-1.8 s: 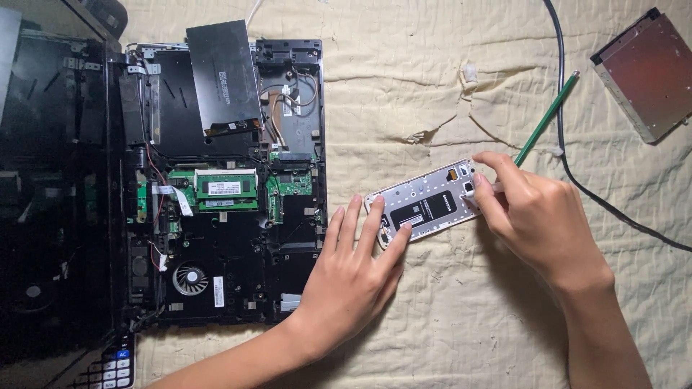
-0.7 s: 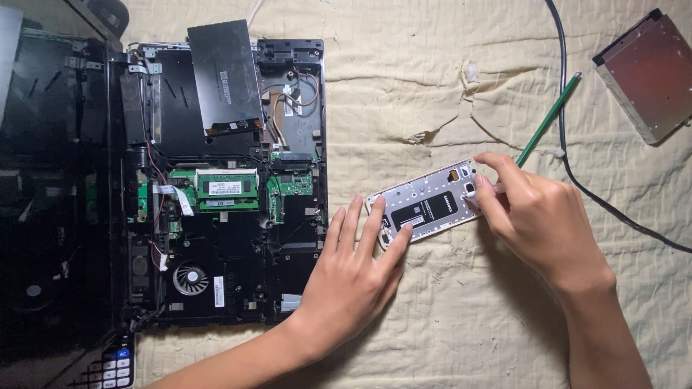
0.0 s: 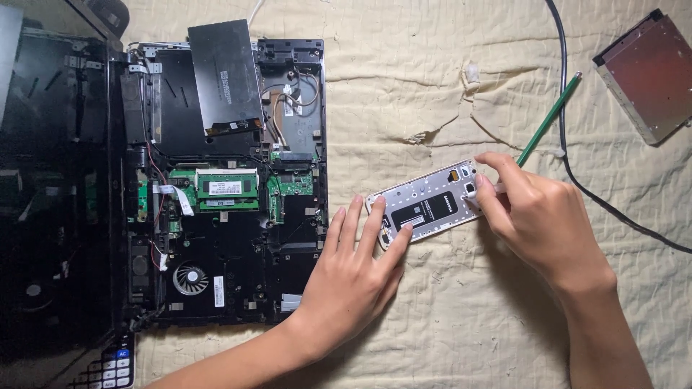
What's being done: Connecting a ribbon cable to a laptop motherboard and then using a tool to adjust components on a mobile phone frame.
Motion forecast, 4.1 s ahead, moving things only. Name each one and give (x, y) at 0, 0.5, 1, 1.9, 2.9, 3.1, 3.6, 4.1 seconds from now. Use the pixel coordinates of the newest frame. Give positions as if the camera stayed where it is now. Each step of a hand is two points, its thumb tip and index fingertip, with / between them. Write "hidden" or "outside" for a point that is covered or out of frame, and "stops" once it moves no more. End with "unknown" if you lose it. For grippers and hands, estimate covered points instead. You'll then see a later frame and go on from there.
right hand: (483, 180)/(481, 162) (483, 181)/(480, 162) (482, 180)/(480, 162) (475, 191)/(470, 161) stops

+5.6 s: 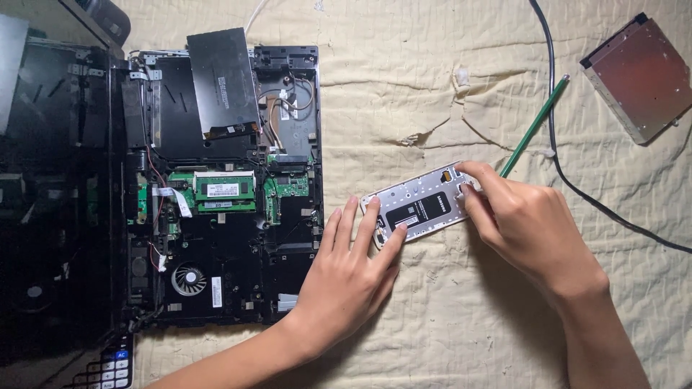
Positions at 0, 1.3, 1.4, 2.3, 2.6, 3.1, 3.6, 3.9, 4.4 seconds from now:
small thin silver-white tool: (461, 196) (460, 198) (461, 196) (482, 196) (480, 194) (443, 219) stops
right hand: (467, 195)/(463, 170) (466, 193)/(464, 167) (466, 196)/(458, 165) (466, 200)/(459, 167) (465, 197)/(462, 180) (435, 230)/(429, 211) stops

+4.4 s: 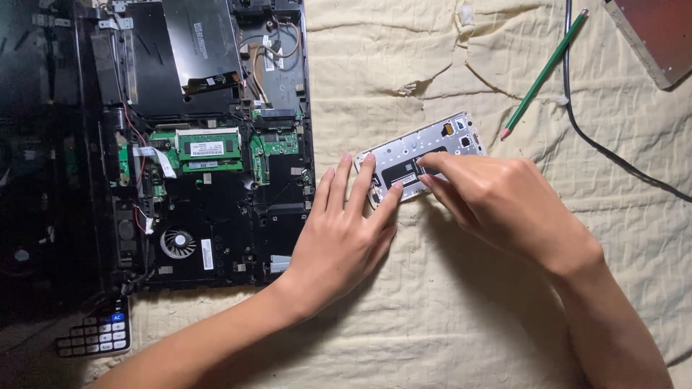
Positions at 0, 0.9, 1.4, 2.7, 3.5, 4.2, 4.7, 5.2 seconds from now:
small thin silver-white tool: (435, 176) (428, 180) (426, 181) (426, 185) (426, 184) (425, 182) (422, 183) (420, 186)
right hand: (426, 185)/(424, 163) (429, 189)/(425, 171) (430, 189)/(426, 173) (427, 192)/(418, 168) (443, 189)/(409, 173) (421, 187)/(423, 172) (428, 194)/(414, 169) (430, 198)/(419, 175)

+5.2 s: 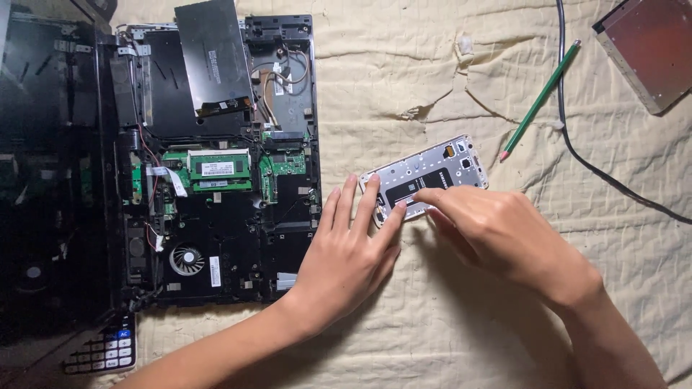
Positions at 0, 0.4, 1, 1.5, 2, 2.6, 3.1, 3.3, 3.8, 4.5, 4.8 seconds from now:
small thin silver-white tool: (424, 207) (426, 204) (433, 209) (435, 204) (432, 207) (440, 212) (438, 208) (437, 210) (439, 212) (483, 199) (471, 197)
right hand: (434, 219)/(423, 197) (432, 214)/(423, 195) (430, 220)/(424, 193) (428, 218)/(425, 196) (434, 217)/(425, 196) (436, 221)/(424, 190) (432, 219)/(427, 193) (435, 221)/(423, 194) (433, 221)/(424, 192) (469, 210)/(458, 182) (459, 209)/(451, 183)

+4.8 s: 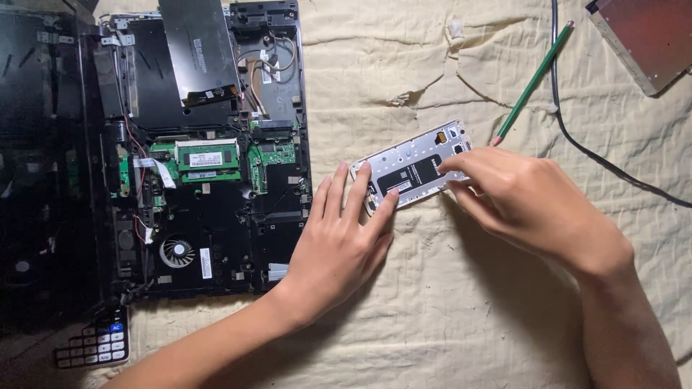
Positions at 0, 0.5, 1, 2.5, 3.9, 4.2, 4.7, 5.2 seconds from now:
small thin silver-white tool: (463, 183) hidden hidden (453, 187) (450, 181) (451, 181) (457, 186) (477, 169)
right hand: (450, 195)/(442, 168) (445, 194)/(437, 173) (441, 193)/(441, 176) (449, 200)/(435, 167) (443, 196)/(437, 169) (441, 194)/(440, 167) (448, 197)/(439, 167) (474, 188)/(460, 165)

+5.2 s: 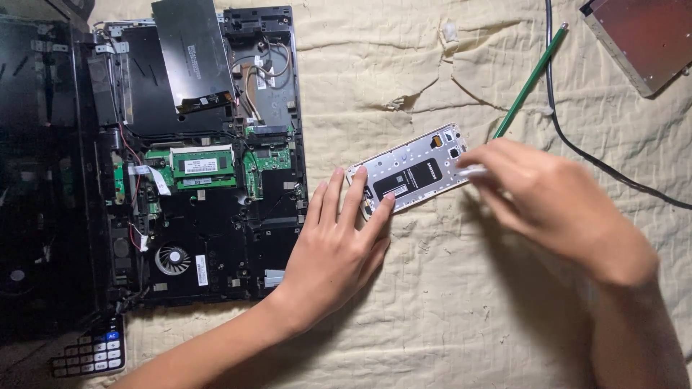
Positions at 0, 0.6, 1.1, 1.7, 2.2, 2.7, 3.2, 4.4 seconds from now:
right hand: (471, 192)/(457, 168) (474, 186)/(466, 166) (474, 193)/(460, 172) (467, 183)/(457, 160) (467, 179)/(454, 154) (470, 198)/(454, 178) (465, 183)/(451, 165) (462, 179)/(467, 173)

